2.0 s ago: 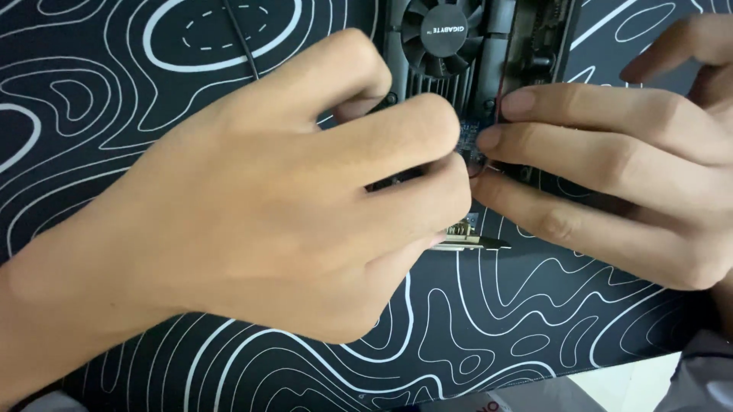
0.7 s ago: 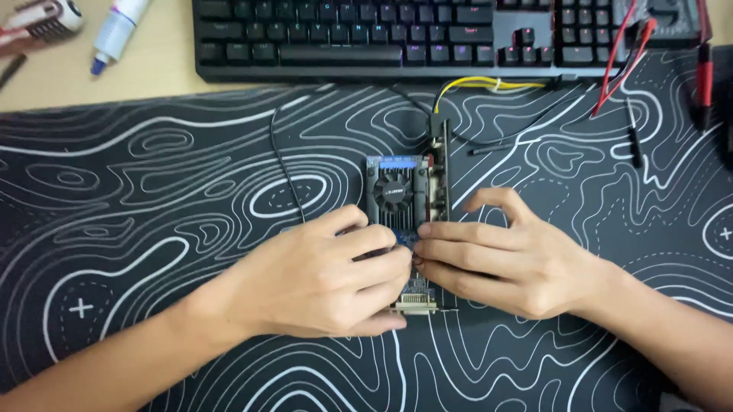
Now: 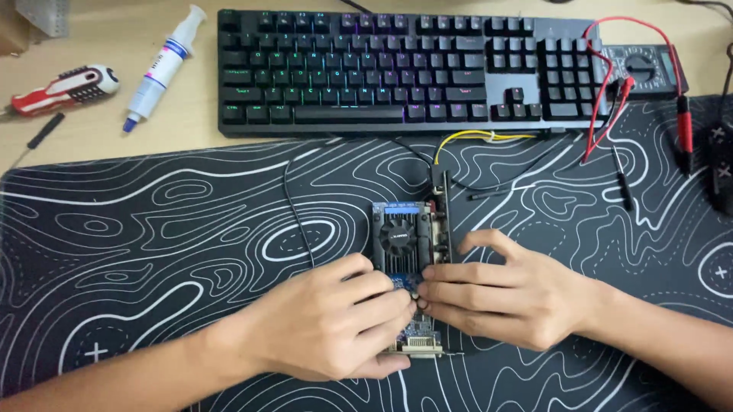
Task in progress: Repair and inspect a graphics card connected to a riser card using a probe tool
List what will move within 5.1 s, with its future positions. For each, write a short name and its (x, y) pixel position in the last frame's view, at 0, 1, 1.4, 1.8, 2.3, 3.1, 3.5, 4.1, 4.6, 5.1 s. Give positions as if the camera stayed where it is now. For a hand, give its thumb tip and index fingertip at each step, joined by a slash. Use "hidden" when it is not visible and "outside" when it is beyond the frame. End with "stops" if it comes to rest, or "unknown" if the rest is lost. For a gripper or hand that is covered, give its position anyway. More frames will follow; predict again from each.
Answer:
left hand: (418, 358)/(397, 311) (416, 351)/(400, 312) (416, 353)/(400, 313) (417, 354)/(401, 313) (417, 356)/(405, 312) (416, 352)/(401, 314) (416, 354)/(402, 314) (416, 360)/(422, 310) (411, 363)/(409, 289) (413, 355)/(412, 310)
right hand: (454, 317)/(431, 308) (447, 323)/(430, 308) (449, 321)/(433, 308) (452, 323)/(433, 308) (452, 320)/(434, 308) (450, 321)/(432, 308) (454, 324)/(431, 309) (458, 303)/(451, 276) (515, 244)/(510, 219) (528, 205)/(522, 199)

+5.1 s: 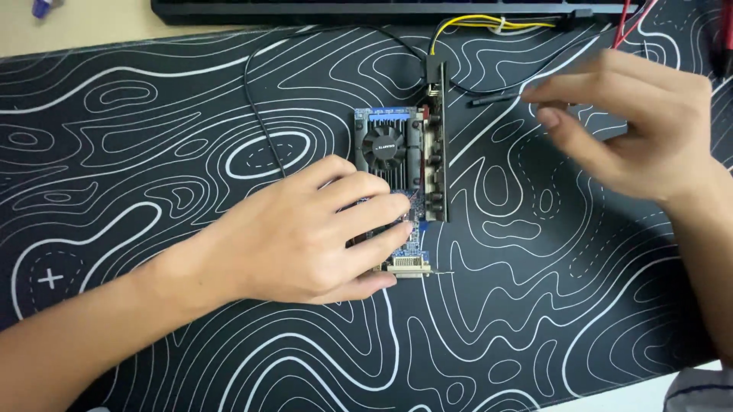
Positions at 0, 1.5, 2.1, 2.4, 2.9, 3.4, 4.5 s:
graphics card with attached riser card: (400, 185) (402, 168) stops
thin black probe tool: (499, 98) (493, 108) (501, 101) (509, 99) (514, 101) (511, 171) (509, 181)
left hand: (400, 273)/(399, 226) (395, 264)/(409, 198) (393, 266)/(410, 197) (392, 266)/(410, 196) (392, 264)/(409, 197) (389, 268)/(409, 193) (389, 267)/(403, 192)
right hand: (540, 103)/(533, 97) (509, 124)/(501, 101) (515, 116)/(509, 104) (525, 113)/(525, 92) (521, 124)/(517, 101) (502, 198)/(490, 177) (493, 202)/(496, 187)

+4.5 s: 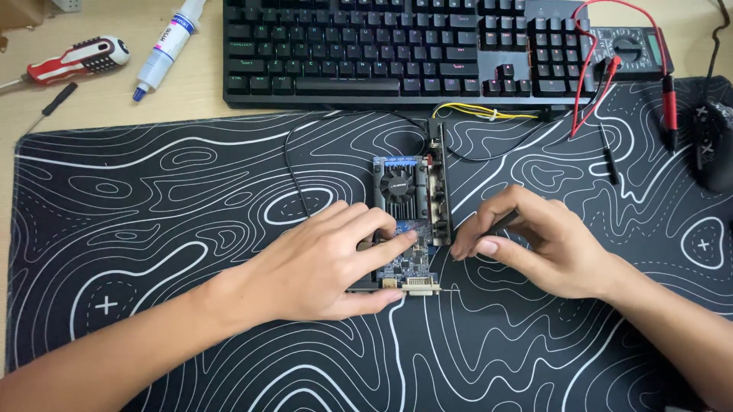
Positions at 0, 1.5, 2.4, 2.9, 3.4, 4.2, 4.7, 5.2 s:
thin black probe tool: (495, 229) (488, 250) (485, 253) (461, 258) (449, 259) hidden hidden (455, 239)
left hand: (399, 299)/(411, 236) (398, 298)/(411, 236) (397, 298)/(412, 235) (414, 295)/(415, 234) (415, 292)/(414, 231) (416, 287)/(412, 226) (420, 291)/(414, 225) (411, 298)/(414, 231)
right hand: (482, 244)/(484, 233) (470, 264)/(465, 270) (467, 268)/(465, 271) (468, 275)/(462, 252) (468, 280)/(455, 256) unknown

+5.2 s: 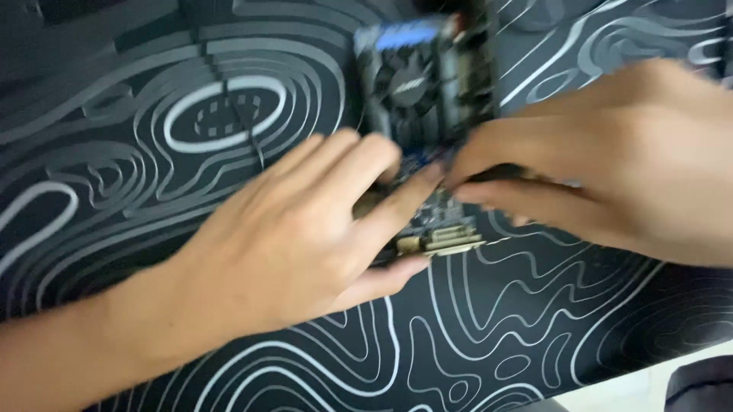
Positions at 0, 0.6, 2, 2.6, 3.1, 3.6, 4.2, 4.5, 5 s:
graphics card with attached riser card: (424, 140) (429, 153) stops
thin black probe tool: (490, 175) (491, 197) (508, 215) stops
left hand: (420, 262)/(436, 169) (424, 276)/(437, 180) stops
right hand: (631, 197)/(596, 189) (497, 231)/(485, 205) (513, 238)/(492, 204) (510, 239)/(492, 208) (509, 239)/(491, 208) (509, 239)/(491, 208) (506, 237)/(493, 206) (507, 238)/(490, 206) (506, 239)/(488, 208)

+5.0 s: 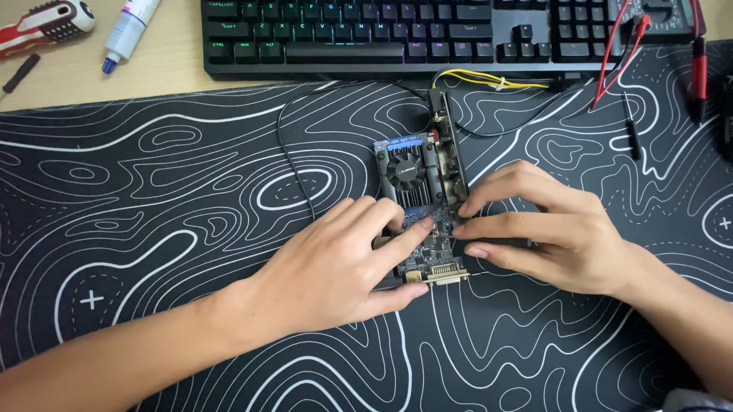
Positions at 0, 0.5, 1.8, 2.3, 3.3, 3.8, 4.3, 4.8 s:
thin black probe tool: (474, 239) (473, 238) (481, 242) (480, 240) (477, 254) (471, 233) (482, 221) (475, 270)
right hand: (472, 255)/(458, 234) (471, 253)/(459, 233) (465, 250)/(457, 232) (456, 248)/(453, 232) (453, 258)/(450, 240) (445, 248)/(450, 230) (460, 237)/(456, 224) (451, 264)/(454, 246)

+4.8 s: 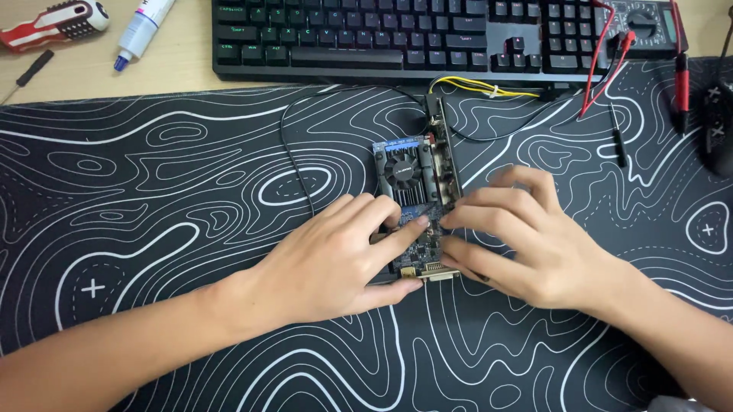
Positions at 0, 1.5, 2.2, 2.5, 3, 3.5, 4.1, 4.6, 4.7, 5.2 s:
thin black probe tool: (467, 263) (474, 228) (467, 211) (475, 246) (471, 256) stops
right hand: (445, 258)/(448, 240) (457, 236)/(452, 228) (447, 227)/(452, 220) (451, 256)/(445, 240) (444, 258)/(447, 244) (444, 254)/(448, 239) (448, 251)/(448, 238) (448, 254)/(453, 246) (450, 256)/(454, 244) (447, 243)/(463, 240)

